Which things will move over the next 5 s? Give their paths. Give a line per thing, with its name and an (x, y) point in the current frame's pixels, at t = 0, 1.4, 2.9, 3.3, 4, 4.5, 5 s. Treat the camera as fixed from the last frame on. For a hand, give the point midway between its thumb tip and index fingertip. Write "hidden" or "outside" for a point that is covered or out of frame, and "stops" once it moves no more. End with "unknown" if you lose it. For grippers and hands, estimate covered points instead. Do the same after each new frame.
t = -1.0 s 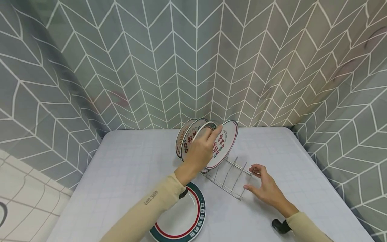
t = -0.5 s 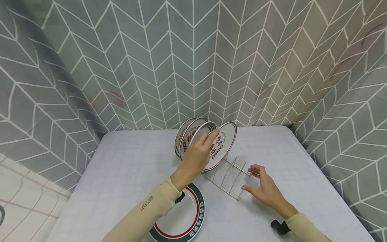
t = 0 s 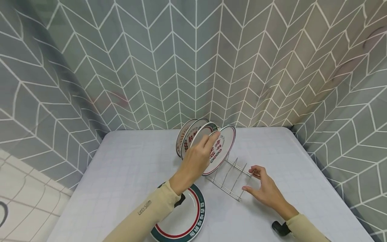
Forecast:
white plate with green rim and red ring: (178, 214) (178, 214) (176, 209) (176, 209) (177, 207) (175, 203) (208, 152)
left hand: (213, 141) (216, 146) (162, 195) (162, 195) (166, 185) (165, 180) (190, 134)

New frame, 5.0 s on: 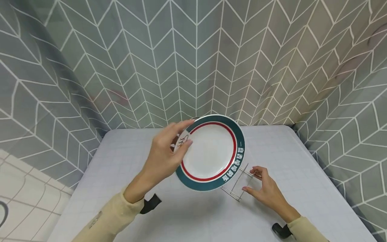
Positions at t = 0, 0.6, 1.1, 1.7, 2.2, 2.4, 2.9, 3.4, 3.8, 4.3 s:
white plate with red characters: (226, 148) (226, 148) (226, 148) (226, 148) (226, 148) (226, 148) (226, 148) (220, 153) (222, 153) (226, 154)
white plate with green rim and red ring: (209, 152) (229, 143) (235, 152) (232, 159) (232, 152) (229, 160) (229, 160) (229, 162) (227, 167) (225, 171)
metal wire dish rack: (233, 184) (233, 184) (233, 184) (233, 184) (233, 184) (233, 184) (230, 174) (228, 177) (229, 179) (231, 182)
left hand: (191, 134) (225, 130) (233, 141) (228, 151) (237, 160) (251, 178) (251, 182) (247, 182) (242, 191) (231, 202)
right hand: (248, 180) (248, 180) (248, 180) (249, 180) (253, 171) (250, 168) (250, 168) (250, 172) (246, 186) (240, 196)

